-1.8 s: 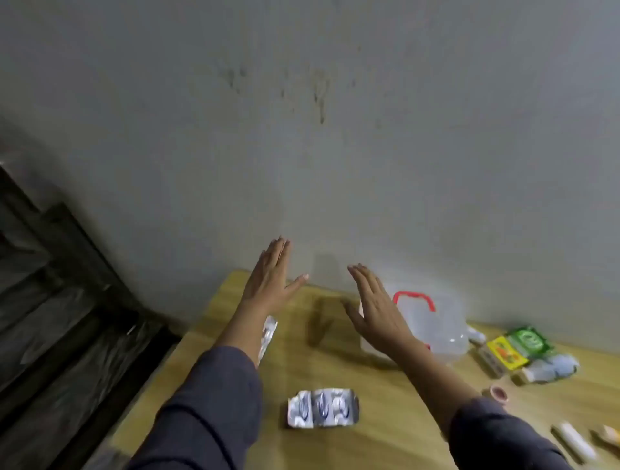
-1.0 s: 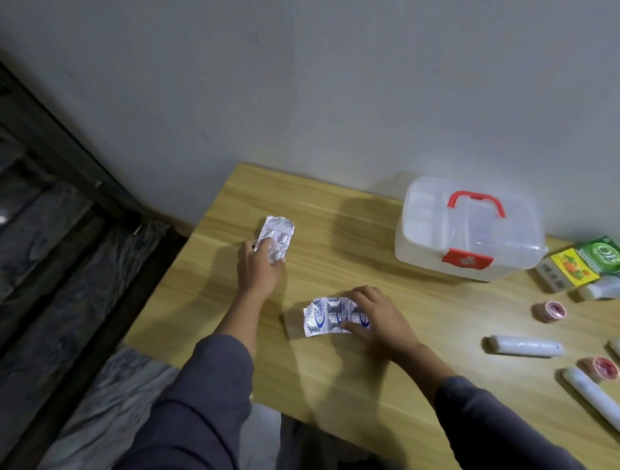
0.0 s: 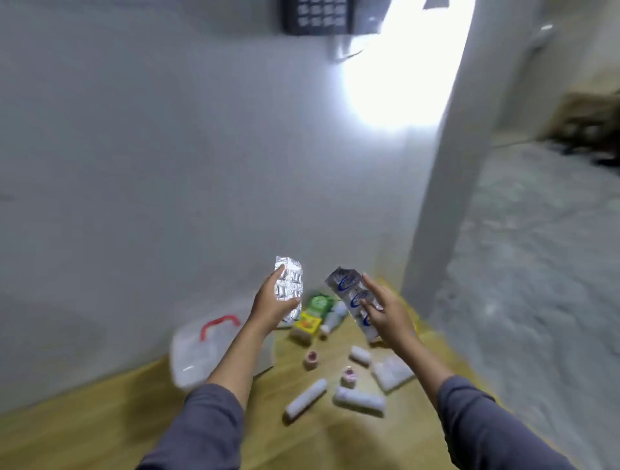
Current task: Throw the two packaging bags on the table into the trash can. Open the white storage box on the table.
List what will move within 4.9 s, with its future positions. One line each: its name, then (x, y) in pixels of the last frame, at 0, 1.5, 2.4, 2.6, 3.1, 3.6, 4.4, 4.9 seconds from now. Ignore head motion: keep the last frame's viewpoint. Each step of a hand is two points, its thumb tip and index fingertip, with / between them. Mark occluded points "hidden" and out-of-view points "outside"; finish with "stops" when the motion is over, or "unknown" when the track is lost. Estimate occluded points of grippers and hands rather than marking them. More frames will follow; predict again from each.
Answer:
small silver foil packet: (289, 287) outside hidden hidden hidden hidden hidden hidden
silver foil packet with blue print: (354, 298) outside outside outside hidden hidden hidden hidden
white storage box with red-handled lid: (213, 349) (213, 349) (213, 349) (213, 349) (213, 349) (213, 349) (222, 373) (221, 382)
left hand: (298, 302)/(285, 269) outside outside/(577, 446) (526, 445)/(505, 391) (267, 368)/(251, 331) (217, 382)/(194, 342) (222, 372)/(168, 352) (225, 381)/(183, 355)
right hand: (365, 304)/(362, 277) outside outside outside/(592, 458) (300, 378)/(299, 349) (236, 381)/(225, 344) (231, 368)/(224, 360) (218, 337)/(213, 326)

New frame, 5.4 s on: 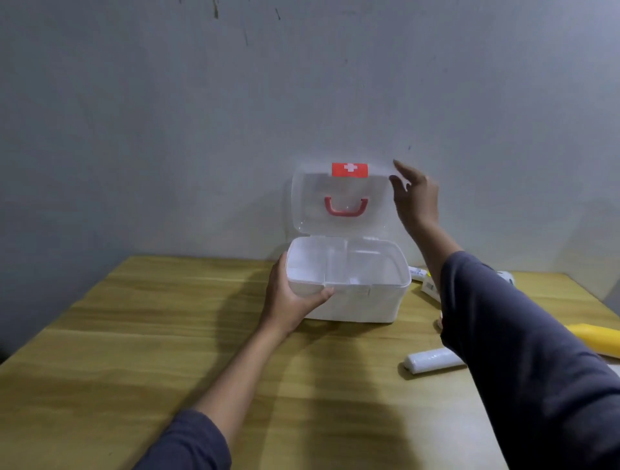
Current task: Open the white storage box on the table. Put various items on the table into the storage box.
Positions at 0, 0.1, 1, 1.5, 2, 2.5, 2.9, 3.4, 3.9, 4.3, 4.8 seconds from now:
white storage box with red-handled lid: (347, 252) (340, 266) stops
green and yellow carton: (430, 288) (430, 288) (430, 288) (430, 288) (449, 279) (447, 265) (405, 277) (376, 278) (363, 276) (358, 285) (354, 284)
left hand: (334, 288)/(299, 247) (332, 288)/(298, 249) (332, 291)/(299, 258) (327, 286)/(291, 255) (332, 288)/(302, 255) (322, 289)/(295, 258) (326, 288)/(299, 256) (327, 289)/(300, 257) (323, 290)/(299, 253) stops
right hand: (393, 179)/(395, 165) (400, 188)/(402, 174) (411, 239)/(415, 227) (432, 276)/(436, 271) (422, 284)/(443, 281) (443, 274)/(447, 262) (426, 283)/(412, 264) (382, 277)/(380, 252) (354, 284)/(354, 252) (355, 293)/(349, 261) (342, 288)/(340, 278)

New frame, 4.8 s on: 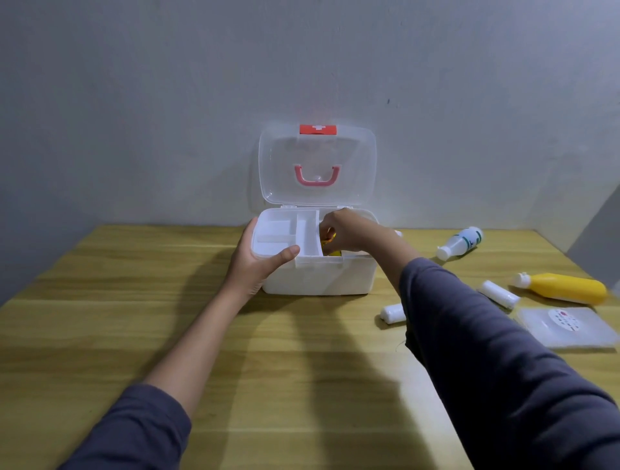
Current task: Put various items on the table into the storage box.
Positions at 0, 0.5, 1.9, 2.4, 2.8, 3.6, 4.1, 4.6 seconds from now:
flat clear plastic case: (569, 328) (569, 328) (379, 222) (329, 228) (340, 237) (333, 240) stops
left hand: (299, 248)/(277, 215) (300, 243)/(270, 222) (297, 244)/(265, 226) (299, 247)/(265, 223) (297, 246)/(262, 223) (290, 245)/(256, 223) stops
right hand: (321, 248)/(319, 240) (386, 237)/(385, 224) (360, 234)/(372, 206) (313, 246)/(320, 219) (352, 250)/(339, 222) (329, 250)/(322, 228) (431, 234)/(421, 219) (450, 254)/(438, 242)

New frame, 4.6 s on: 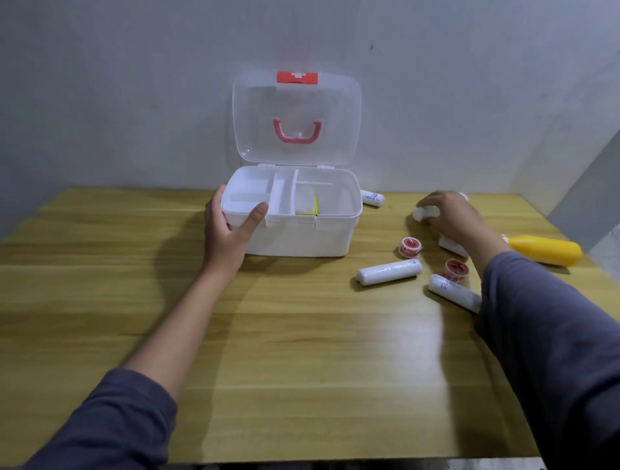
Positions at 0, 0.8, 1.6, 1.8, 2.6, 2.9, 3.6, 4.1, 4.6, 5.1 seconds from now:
white bottle with green-blue label: (438, 207) (324, 182) (287, 198) stops
yellow bottle with white cap: (543, 250) (543, 250) (543, 250) (549, 247) (463, 197) (380, 143) (331, 203) (321, 201) stops
long white bandage roll: (389, 271) (389, 271) (389, 271) (389, 271) (389, 271) (389, 271) (389, 271) (351, 269) (358, 221) (368, 196)
long white bandage roll: (372, 199) (372, 199) (372, 199) (372, 199) (372, 199) (372, 199) (372, 199) (372, 199) (372, 199) (355, 198)
left hand: (265, 205)/(226, 186) (278, 203)/(240, 185) (294, 214)/(245, 183) (290, 211)/(245, 183) (287, 211)/(245, 178) (288, 211)/(245, 175) (292, 214)/(247, 181) (256, 221)/(219, 199) (271, 211)/(234, 184) (271, 210)/(236, 188)
right hand: (431, 217)/(420, 206) (325, 164)/(332, 153) (451, 197)/(457, 183) (502, 243)/(514, 229) (458, 174)/(461, 171) (385, 121)/(392, 114) (323, 197)/(329, 182) (344, 267)/(344, 240) (356, 221)/(361, 197) (353, 203)/(361, 196)

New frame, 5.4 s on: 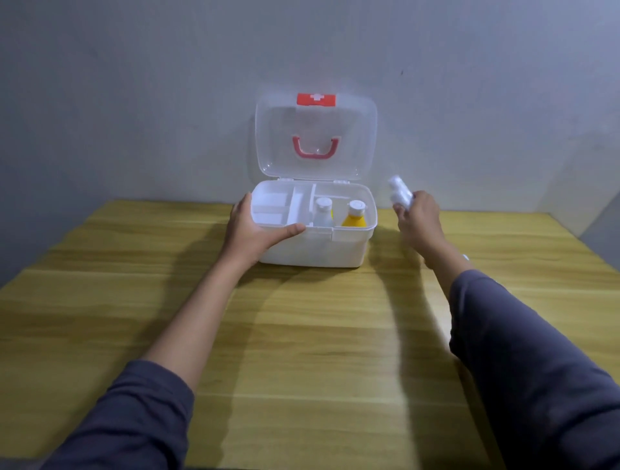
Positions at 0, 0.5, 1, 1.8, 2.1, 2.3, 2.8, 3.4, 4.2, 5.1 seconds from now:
long white bandage roll: (400, 200) (366, 166) hidden hidden hidden hidden hidden hidden hidden hidden
long white bandage roll: (400, 187) (375, 129) hidden hidden hidden hidden hidden hidden hidden hidden
long white bandage roll: (511, 327) (511, 327) (511, 327) (511, 327) (492, 327) (495, 312) (478, 264) (472, 235) (265, 202) (280, 202)
short white bandage roll: (570, 316) (570, 316) (570, 316) (570, 316) (570, 316) (570, 316) (484, 287) (473, 247) (262, 214) (273, 222)
left hand: (305, 225)/(270, 202) (308, 227)/(265, 197) (306, 226)/(271, 195) (310, 227)/(268, 203) (308, 227)/(261, 197) (310, 228)/(261, 199) (304, 224)/(264, 197) (309, 226)/(260, 197) (305, 227)/(266, 200) (307, 226)/(256, 192)
right hand: (401, 204)/(411, 202) (354, 159)/(366, 149) (345, 191)/(349, 172) (454, 239)/(446, 230) (473, 314)/(473, 302) (482, 305)/(484, 284) (470, 253)/(478, 251) (465, 236)/(474, 225) (261, 217)/(261, 195) (290, 201)/(286, 195)

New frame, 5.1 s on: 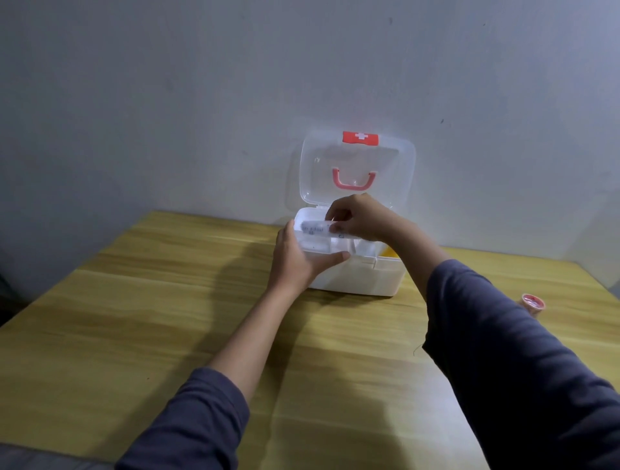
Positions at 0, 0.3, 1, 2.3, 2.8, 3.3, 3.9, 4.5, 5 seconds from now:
long white bandage roll: (325, 229) (344, 218) (342, 230) (343, 237) stops
small red and white tape roll: (466, 295) (466, 295) (466, 295) (466, 295) (440, 284) (424, 192) (313, 218) (305, 222) (305, 222)
red patterned tape roll: (531, 304) (531, 304) (531, 304) (519, 306) (483, 259) (441, 202) (321, 212) (320, 219) (320, 211)
right hand: (331, 228)/(327, 222) (344, 210)/(346, 201) (335, 231)/(340, 217) (486, 295)/(500, 285) (439, 291)/(437, 277) (418, 196)/(421, 180) (311, 222)/(309, 207) (315, 225)/(314, 216) (317, 222)/(318, 210)

